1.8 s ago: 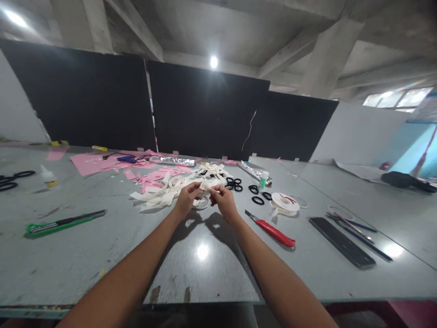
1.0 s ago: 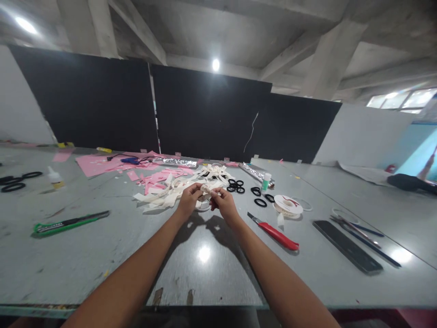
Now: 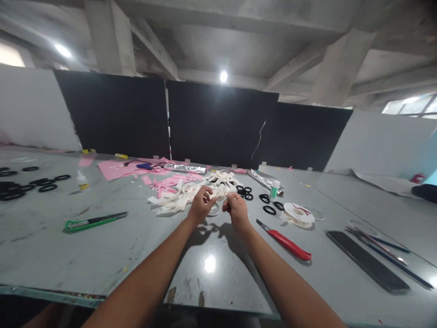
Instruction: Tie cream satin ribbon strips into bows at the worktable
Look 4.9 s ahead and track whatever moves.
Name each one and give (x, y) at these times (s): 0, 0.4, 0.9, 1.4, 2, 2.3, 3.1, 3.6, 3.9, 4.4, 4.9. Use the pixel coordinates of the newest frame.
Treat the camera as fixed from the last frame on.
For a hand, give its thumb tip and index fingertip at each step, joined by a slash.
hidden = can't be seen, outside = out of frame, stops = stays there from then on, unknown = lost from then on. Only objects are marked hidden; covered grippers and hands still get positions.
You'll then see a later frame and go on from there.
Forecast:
left hand: (216, 197)/(213, 193) (217, 196)/(219, 193) (220, 195)/(224, 196) (225, 201)/(228, 192) (218, 192)/(219, 187) (221, 196)/(221, 191) (220, 195)/(219, 194) (223, 198)/(220, 193) (225, 200)/(222, 192) (221, 198)/(218, 189) (222, 202)/(220, 193)
right hand: (227, 193)/(227, 198) (226, 192)/(225, 196) (225, 193)/(225, 190) (227, 198)/(227, 188) (223, 195)/(222, 196) (222, 196)/(221, 195) (225, 198)/(227, 201) (223, 194)/(224, 198) (227, 192)/(229, 195) (223, 198)/(225, 200) (220, 204)/(225, 208)

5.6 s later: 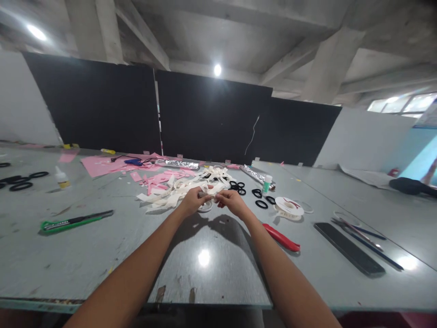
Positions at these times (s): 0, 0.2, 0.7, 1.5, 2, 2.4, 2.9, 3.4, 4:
right hand: (214, 196)/(216, 202) (212, 202)/(219, 205) (213, 203)/(216, 208) (217, 201)/(215, 205) (219, 202)/(219, 204) (220, 190)/(217, 197) (217, 194)/(217, 198) (220, 190)/(220, 196) (217, 191)/(213, 190)

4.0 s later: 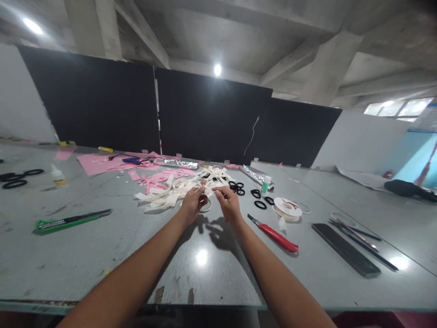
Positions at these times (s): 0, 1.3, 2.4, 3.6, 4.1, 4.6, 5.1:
cream satin ribbon bow: (208, 190) (211, 190) (227, 218) (222, 233) (227, 234) (222, 224) (223, 221)
left hand: (207, 187)/(206, 183) (213, 189)/(210, 195) (223, 225)/(224, 201) (222, 242)/(215, 211) (222, 230)/(222, 209) (215, 227)/(210, 205) (215, 222)/(216, 207)
right hand: (217, 191)/(213, 191) (213, 190)/(218, 199) (231, 225)/(226, 194) (221, 253)/(212, 234) (241, 254)/(223, 209) (237, 234)/(223, 201) (234, 226)/(223, 206)

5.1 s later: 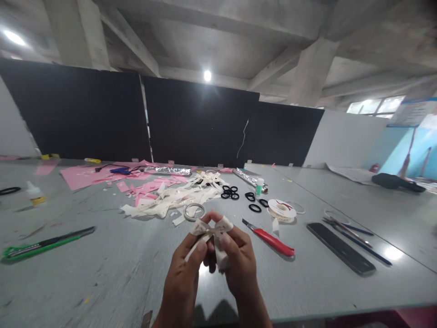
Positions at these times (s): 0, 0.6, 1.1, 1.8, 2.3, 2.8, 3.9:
cream satin ribbon bow: (212, 232) (202, 246) (177, 222) (219, 210) (214, 196) (208, 193) (206, 210)
left hand: (202, 235)/(206, 217) (194, 245)/(196, 225) (178, 232)/(190, 220) (198, 224)/(198, 214) (208, 199)/(208, 201) (197, 194)/(198, 188) (206, 207)/(203, 209)
right hand: (223, 237)/(212, 215) (212, 264)/(203, 243) (216, 235)/(210, 249) (222, 204)/(223, 206) (222, 193)/(224, 196) (215, 195)/(219, 198) (210, 209)/(209, 209)

